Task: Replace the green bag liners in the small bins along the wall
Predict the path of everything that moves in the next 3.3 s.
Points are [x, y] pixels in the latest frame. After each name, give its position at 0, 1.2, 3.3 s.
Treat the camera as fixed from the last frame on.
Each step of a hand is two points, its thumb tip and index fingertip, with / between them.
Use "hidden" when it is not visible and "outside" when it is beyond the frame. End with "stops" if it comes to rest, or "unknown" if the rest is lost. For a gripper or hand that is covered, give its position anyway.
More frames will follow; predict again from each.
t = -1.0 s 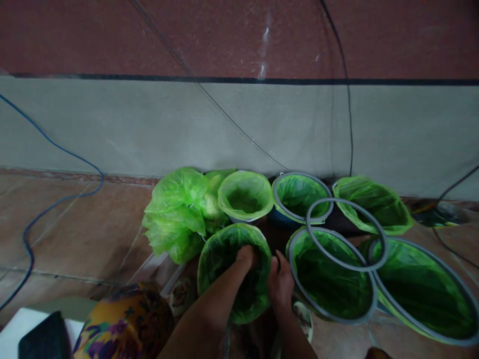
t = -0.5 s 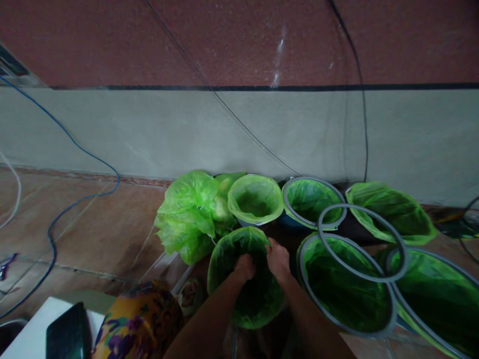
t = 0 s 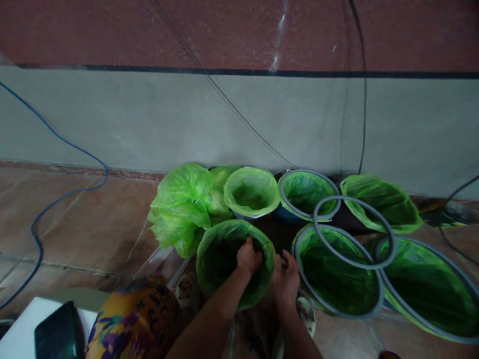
left hand: [256, 252]/[251, 241] [259, 237]/[259, 244] [222, 217]/[225, 221]

